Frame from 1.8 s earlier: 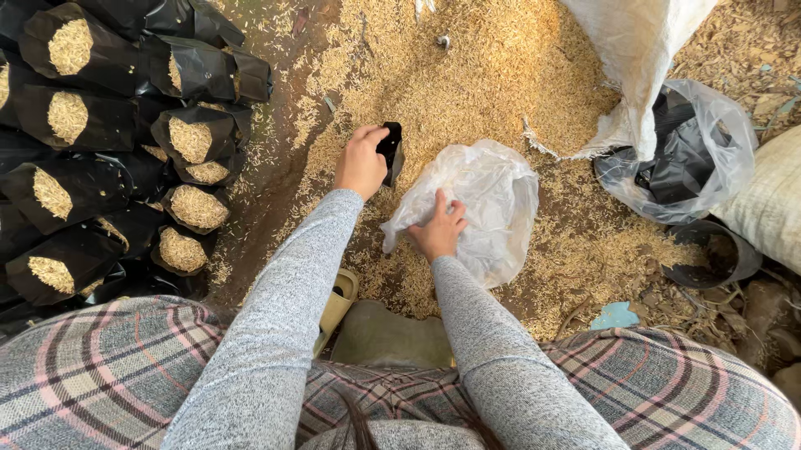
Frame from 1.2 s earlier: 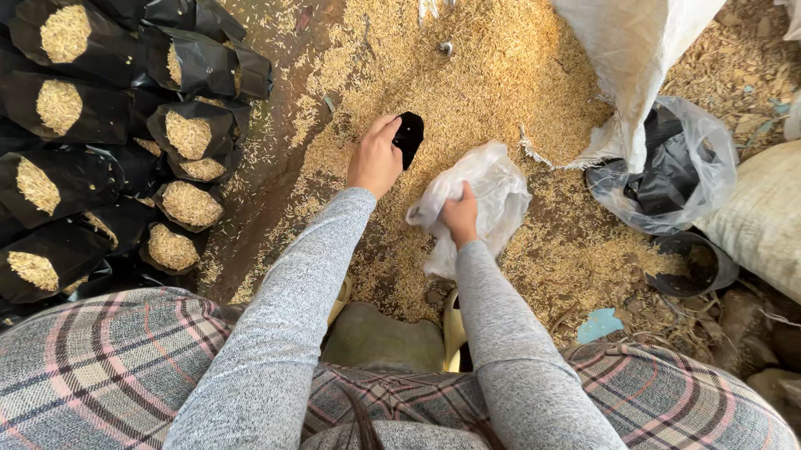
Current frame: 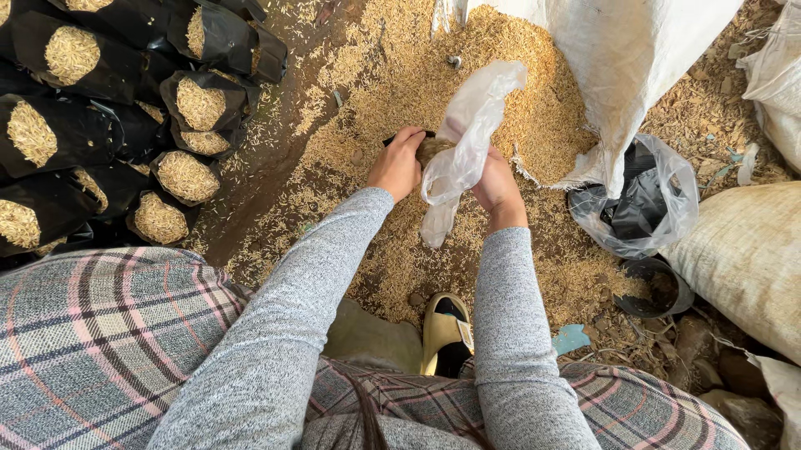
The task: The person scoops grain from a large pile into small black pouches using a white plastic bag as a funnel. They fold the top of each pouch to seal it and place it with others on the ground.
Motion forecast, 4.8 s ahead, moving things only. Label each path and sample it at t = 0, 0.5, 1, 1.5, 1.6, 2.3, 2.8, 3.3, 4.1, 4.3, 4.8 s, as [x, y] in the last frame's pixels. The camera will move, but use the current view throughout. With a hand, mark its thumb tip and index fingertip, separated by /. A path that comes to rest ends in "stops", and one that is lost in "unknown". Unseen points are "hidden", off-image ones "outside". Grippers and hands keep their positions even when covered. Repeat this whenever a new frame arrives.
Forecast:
black plastic pouch: [428, 149] [408, 149] [398, 145] [387, 139] [397, 137] [448, 123] [449, 116] [443, 123] [429, 121] stops
white translucent plastic bag: [467, 144] [484, 144] [460, 199] [449, 199] [451, 199] [492, 152] [496, 99] [494, 97] [476, 192] [470, 193] [476, 195]
left hand: [411, 162]/[421, 133] [397, 164]/[398, 135] [379, 150]/[378, 126] [370, 150]/[368, 119] [382, 147]/[380, 115] [428, 128]/[431, 102] [422, 130]/[431, 102] [422, 135]/[431, 110] [415, 129]/[416, 103] [413, 134]/[415, 104] [419, 135]/[420, 105]
right hand: [464, 140]/[454, 124] [473, 165]/[468, 158] [396, 201]/[441, 170] [399, 194]/[428, 174] [403, 195]/[429, 175] [477, 161]/[489, 142] [471, 140]/[480, 100] [486, 140]/[486, 108] [420, 189]/[451, 168] [424, 185]/[442, 175] [456, 180]/[463, 171]

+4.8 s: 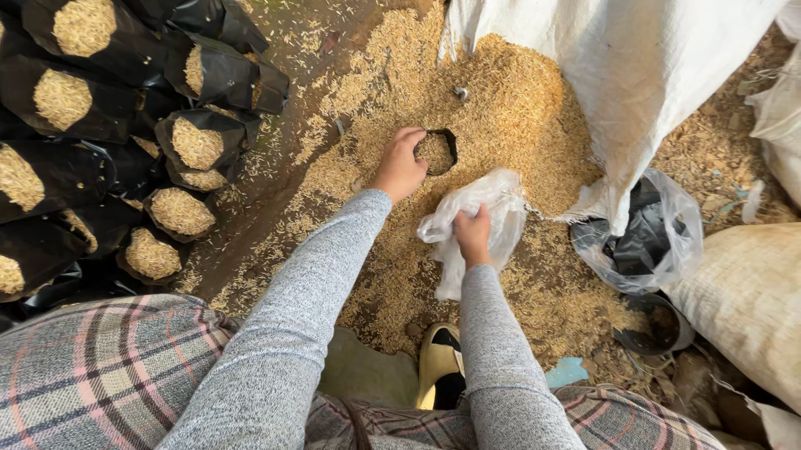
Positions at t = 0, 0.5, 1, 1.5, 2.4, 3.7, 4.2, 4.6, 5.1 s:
black plastic pouch: [437, 151] [438, 147] [435, 143] [475, 139] [494, 183] [492, 175] [505, 188] [493, 212] [499, 198]
white translucent plastic bag: [478, 225] [476, 152] [504, 224] [495, 343] stops
left hand: [422, 162]/[423, 131] [421, 162]/[423, 131] [422, 152]/[421, 116] [461, 143]/[465, 109] [483, 186]/[492, 146] [461, 204]/[482, 136] [470, 224]/[495, 155] [462, 177]/[480, 182] [465, 222]/[483, 165]
right hand: [457, 205]/[465, 197] [464, 160]/[472, 141] [479, 215]/[490, 185] [499, 155]/[511, 161] [519, 185]/[511, 189] [523, 214]/[533, 202] [547, 171]/[529, 165] [518, 194]/[508, 172] [533, 182]/[528, 165]

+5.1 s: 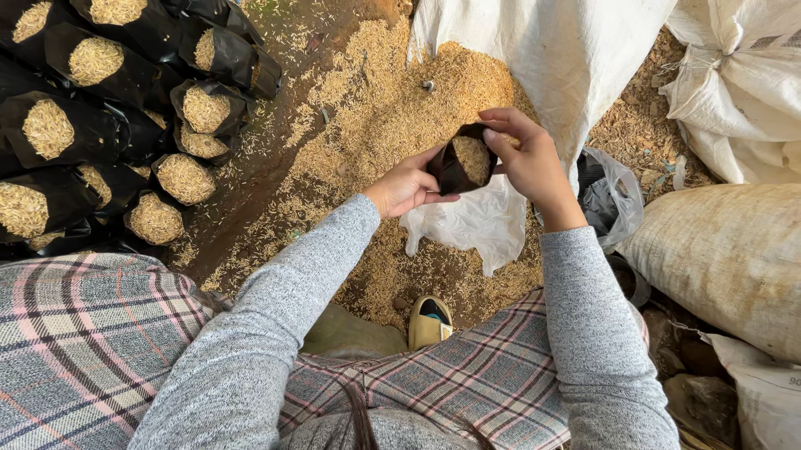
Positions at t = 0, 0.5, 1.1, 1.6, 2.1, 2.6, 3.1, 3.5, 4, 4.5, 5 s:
black plastic pouch: [464, 160] [459, 129] [453, 111] [452, 126] [444, 170] [396, 155] [369, 160] [368, 155] [374, 149] [408, 161] [399, 152]
white translucent plastic bag: [468, 221] [468, 221] [468, 221] [468, 221] [468, 221] [460, 199] [462, 195] [455, 193] [445, 200] [444, 161] [466, 180]
left hand: [438, 186]/[450, 141] [436, 167]/[436, 112] [438, 152]/[428, 103] [428, 173]/[432, 107] [409, 133]/[439, 150] [365, 138]/[391, 156] [341, 143]/[357, 156] [338, 140]/[352, 157] [342, 131]/[360, 146] [381, 139]/[395, 152] [376, 143]/[394, 151]
right hand: [489, 137]/[484, 126] [481, 153]/[496, 132] [455, 161]/[464, 161] [490, 122]/[473, 122] [463, 146]/[452, 140] [462, 179]/[475, 168] [415, 193]/[443, 172] [410, 189]/[439, 166] [416, 188]/[424, 177] [441, 164]/[442, 145] [469, 177]/[465, 159]

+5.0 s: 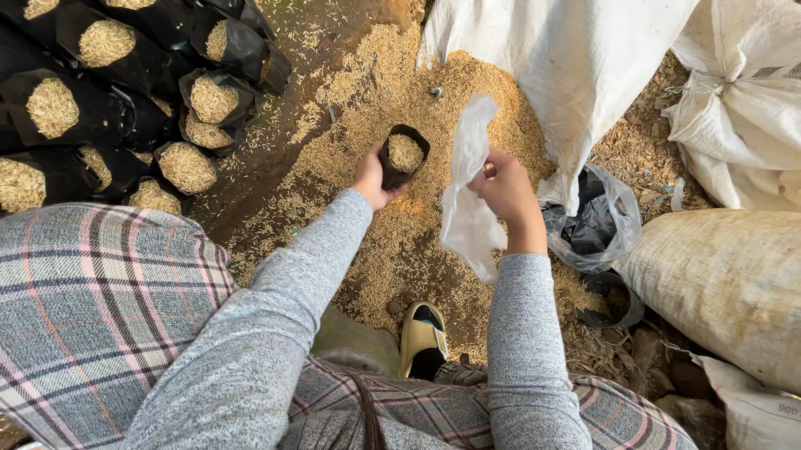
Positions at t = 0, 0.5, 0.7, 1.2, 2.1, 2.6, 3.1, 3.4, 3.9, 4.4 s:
black plastic pouch: [403, 156] [405, 150] [411, 153] [423, 164] [423, 173] [427, 170] [427, 170] [429, 177] [428, 167] [429, 168]
white translucent plastic bag: [469, 188] [466, 234] [448, 245] stops
left hand: [380, 145]/[398, 155] [375, 133]/[388, 135] [381, 136]/[396, 136] [399, 150]/[418, 161] [401, 151]/[420, 166] [404, 150]/[416, 163] [404, 153]/[424, 164] [408, 155]/[426, 167] [405, 141]/[426, 155] [394, 131]/[425, 145]
right hand: [472, 186]/[469, 166] [448, 187]/[451, 178] [446, 156]/[440, 159] [448, 157]/[443, 151] [453, 158]/[445, 157] [453, 162]/[449, 156] [456, 166]/[449, 166] [455, 164]/[449, 163] [454, 163]/[448, 161] [452, 153]/[446, 151]

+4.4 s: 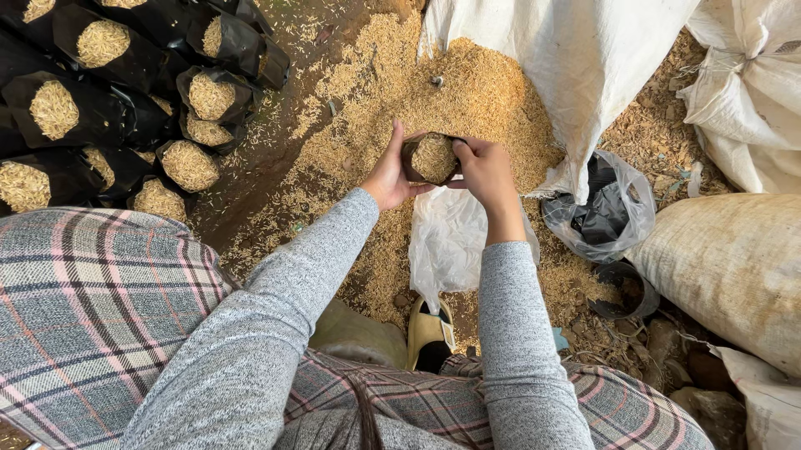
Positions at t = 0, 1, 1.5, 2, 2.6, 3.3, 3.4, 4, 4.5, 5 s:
black plastic pouch: [432, 159] [417, 152] [433, 144] [393, 106] [263, 51] outside outside outside outside outside
left hand: [395, 122]/[428, 135] [374, 124]/[405, 135] [416, 120]/[402, 121] [394, 122]/[370, 92] [254, 79]/[208, 41] outside outside outside outside outside
right hand: [455, 143]/[449, 141] [443, 149]/[440, 142] [459, 129]/[449, 134] [433, 84]/[422, 88] [369, 32]/[359, 35] [322, 172]/[326, 174] [318, 165]/[323, 167] [336, 143]/[344, 145] [353, 141]/[363, 144] [357, 120]/[367, 125]

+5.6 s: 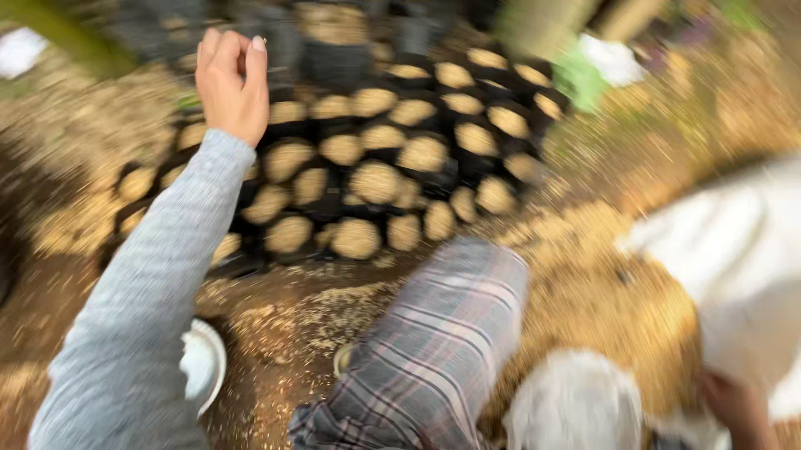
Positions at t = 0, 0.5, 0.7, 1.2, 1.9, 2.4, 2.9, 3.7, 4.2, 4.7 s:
flat black plastic pouch: hidden hidden hidden hidden outside [720, 387] [654, 343] [638, 364] [631, 360] [653, 348]
left hand: [257, 43]/[249, 62] [707, 384]/[754, 399] [600, 379]/[672, 392] [544, 373]/[560, 354] [579, 363]/[596, 345] [675, 356]/[670, 335] [635, 336]/[635, 329] [636, 352]/[628, 343] [635, 349]/[635, 338] [636, 357]/[632, 350]
right hand: [679, 357]/[680, 358] outside outside outside outside [768, 431]/[791, 416] [679, 375]/[684, 359] [667, 385]/[656, 376] [654, 377]/[654, 378] [653, 371]/[662, 375]

